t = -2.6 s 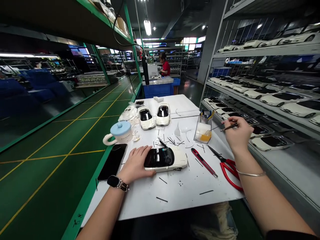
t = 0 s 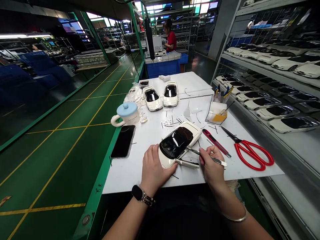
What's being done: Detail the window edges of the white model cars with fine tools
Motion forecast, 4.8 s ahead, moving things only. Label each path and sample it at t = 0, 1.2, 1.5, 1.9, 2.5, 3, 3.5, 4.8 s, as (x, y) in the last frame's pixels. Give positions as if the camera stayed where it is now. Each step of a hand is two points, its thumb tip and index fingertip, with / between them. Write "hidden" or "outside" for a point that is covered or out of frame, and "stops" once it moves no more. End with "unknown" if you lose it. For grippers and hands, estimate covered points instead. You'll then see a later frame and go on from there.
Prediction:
metal tweezers: (206, 156) (216, 163) (222, 127) (175, 116) (173, 118) stops
left hand: (175, 161)/(160, 144) (186, 147)/(188, 149) (185, 151)/(187, 153) (185, 153)/(186, 157) stops
right hand: (200, 147)/(209, 155) (209, 153)/(219, 160) (216, 126)/(215, 125) (169, 122)/(171, 122) (168, 123)/(169, 124) stops

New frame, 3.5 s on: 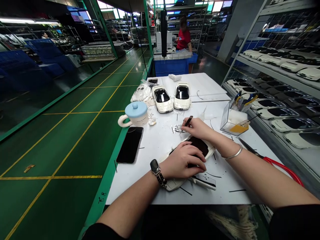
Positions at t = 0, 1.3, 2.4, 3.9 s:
metal tweezers: (187, 123) (185, 124) (265, 115) (269, 138)
left hand: (205, 170)/(205, 173) (205, 170)/(205, 173) (212, 142)/(215, 144) (215, 146)/(215, 148)
right hand: (181, 128)/(183, 129) (180, 128)/(181, 129) (240, 119)/(249, 117) (255, 138)/(261, 135)

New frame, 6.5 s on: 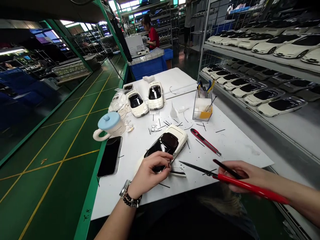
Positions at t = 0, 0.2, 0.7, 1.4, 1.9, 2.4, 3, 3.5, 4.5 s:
metal tweezers: (230, 171) (215, 166) (213, 165) (234, 143) (174, 114) (215, 129) (196, 156) (192, 155) (217, 152)
red-handled scissors: (233, 181) (220, 176) (215, 175) (227, 142) (225, 141) stops
small translucent glue bottle: (174, 112) (174, 112) (174, 112) (174, 112) (173, 112) (197, 128) (185, 153) (182, 153) (199, 149)
left hand: (168, 169)/(170, 170) (169, 170)/(170, 171) (169, 170)/(170, 171) (168, 175)/(167, 180) (166, 168)/(165, 177) (155, 149)/(162, 165) (152, 147)/(160, 165) stops
right hand: (223, 184)/(220, 178) (210, 181)/(209, 175) (209, 178)/(209, 176) (229, 143)/(233, 140) (171, 116)/(176, 110) (191, 130)/(200, 131) (178, 153)/(190, 159) (176, 152)/(188, 159) (195, 147)/(204, 154)

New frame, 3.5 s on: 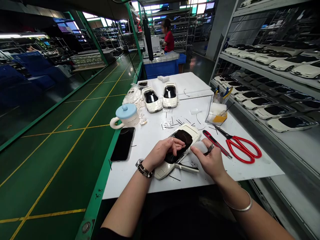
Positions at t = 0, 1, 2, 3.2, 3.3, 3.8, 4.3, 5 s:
metal tweezers: (209, 151) (236, 150) (229, 119) (206, 158) (205, 159) (205, 160) (205, 160) (202, 154)
small translucent glue bottle: (199, 147) (218, 145) (192, 113) stops
thin black trim strip: hidden hidden (182, 159) (186, 153) (186, 153) (186, 154) hidden hidden
left hand: (173, 137)/(177, 156) (174, 137)/(177, 155) (180, 157)/(181, 168) (180, 167)/(180, 163) (182, 168)/(181, 159) (190, 168)/(183, 155) (190, 168)/(184, 155) (186, 168)/(181, 158)
right hand: (193, 147)/(204, 154) (213, 143)/(220, 151) (219, 116)/(215, 125) (195, 153)/(200, 158) (194, 153)/(199, 158) (195, 155)/(199, 159) (193, 155)/(196, 159) (191, 152)/(194, 156)

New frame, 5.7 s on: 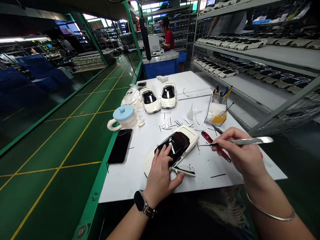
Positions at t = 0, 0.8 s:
metal tweezers: (236, 142) (269, 139)
right hand: (219, 138)/(221, 139) (249, 122)/(258, 116)

